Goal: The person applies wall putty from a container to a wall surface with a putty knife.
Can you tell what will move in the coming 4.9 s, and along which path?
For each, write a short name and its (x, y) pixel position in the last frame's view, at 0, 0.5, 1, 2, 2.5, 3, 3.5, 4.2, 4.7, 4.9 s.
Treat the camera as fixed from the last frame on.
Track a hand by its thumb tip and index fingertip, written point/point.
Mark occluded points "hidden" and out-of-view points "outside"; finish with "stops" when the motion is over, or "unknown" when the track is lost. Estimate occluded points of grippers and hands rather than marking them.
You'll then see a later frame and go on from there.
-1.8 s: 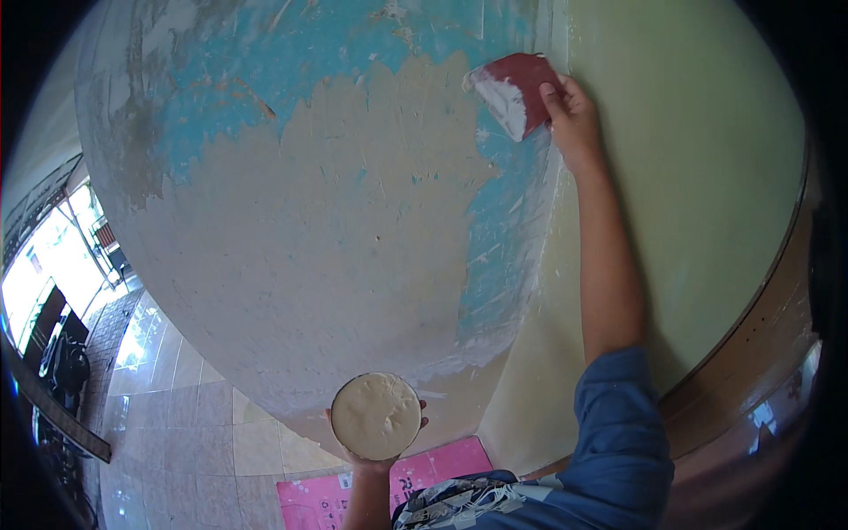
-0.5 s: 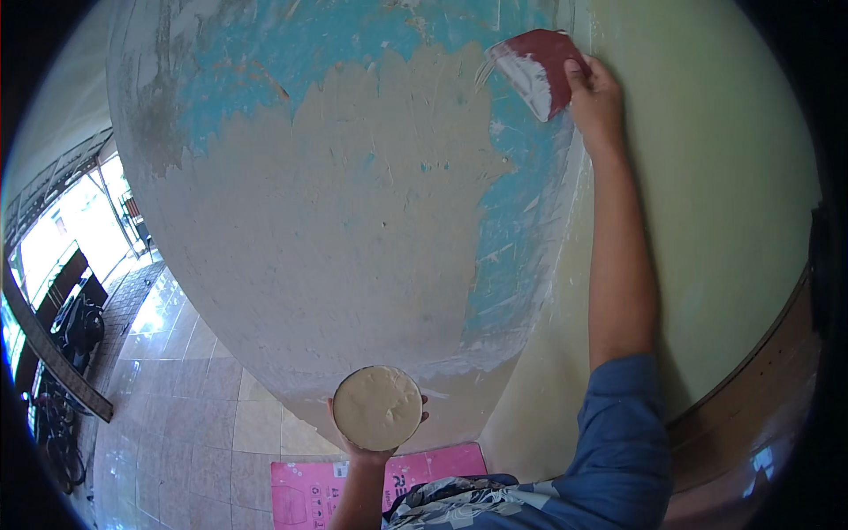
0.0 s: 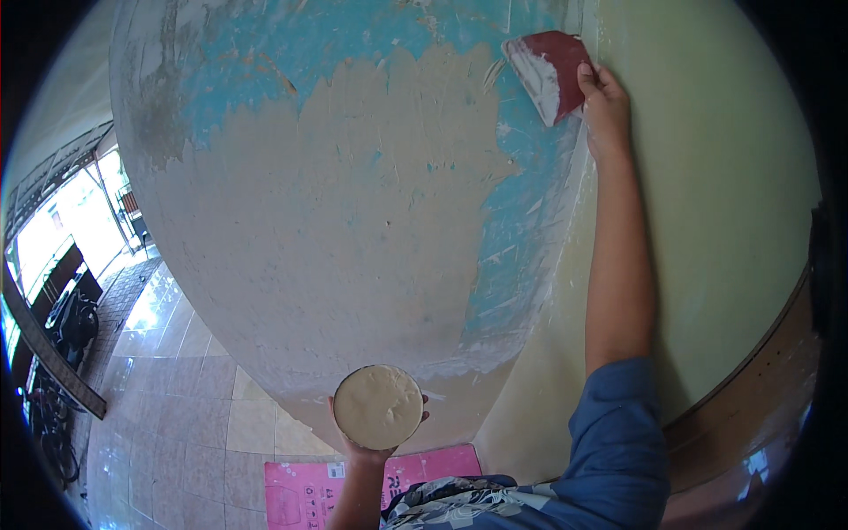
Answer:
red putty scraper: (546, 74) (530, 81) (539, 75) (525, 89) (542, 83) (547, 74) (521, 89) (508, 92) (540, 74) (517, 90)
right hand: (576, 62)/(571, 58) (566, 61)/(562, 57) (566, 61)/(564, 57) (563, 66)/(557, 66) (569, 68)/(563, 69) (583, 68)/(574, 68) (569, 67)/(559, 70) (549, 66)/(542, 68) (561, 61)/(556, 64) (553, 67)/(545, 68)

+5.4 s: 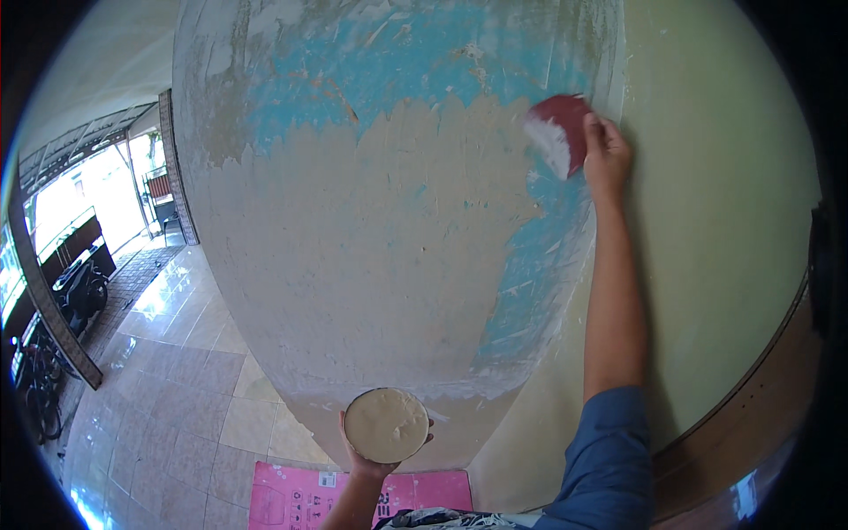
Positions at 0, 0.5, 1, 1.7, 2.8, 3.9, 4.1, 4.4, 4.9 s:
red putty scraper: (559, 131) (462, 374) (467, 395) (434, 436) (446, 432) (411, 384) (395, 380) (363, 298) (424, 281)
left hand: (339, 412)/(395, 396) (339, 409)/(396, 394) (338, 412)/(393, 397) (341, 421)/(377, 407) (343, 426)/(381, 409) (332, 419)/(383, 392) (327, 424)/(375, 393) (332, 427)/(376, 397) (342, 430)/(376, 407)
right hand: (592, 114)/(585, 116) (489, 340)/(486, 334) (480, 378)/(478, 374) (456, 412)/(449, 411) (463, 412)/(457, 408) (430, 382)/(431, 362) (412, 372)/(414, 358) (384, 290)/(389, 277) (436, 281)/(444, 259)

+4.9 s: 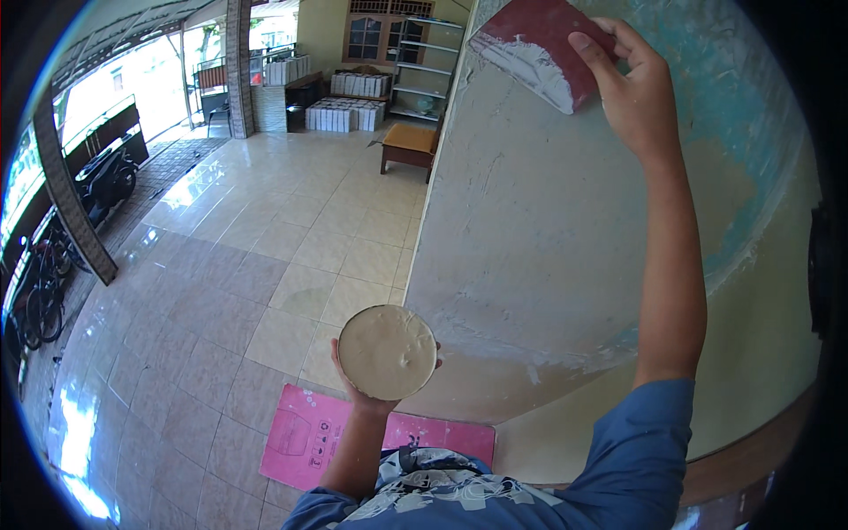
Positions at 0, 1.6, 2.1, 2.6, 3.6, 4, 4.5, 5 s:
red putty scraper: (541, 49) (549, 94) (603, 54) (561, 92) (471, 326) (457, 357) (452, 364) (463, 351)
left hand: (330, 340)/(398, 314) (341, 338)/(404, 318) (339, 339)/(403, 318) (340, 336)/(401, 317) (350, 334)/(408, 320) stops
right hand: (569, 35)/(576, 26) (588, 62)/(601, 47) (621, 54)/(635, 40) (598, 87)/(608, 70) (501, 300)/(494, 281) (480, 333)/(470, 330) (472, 342)/(461, 342) (489, 340)/(486, 319)

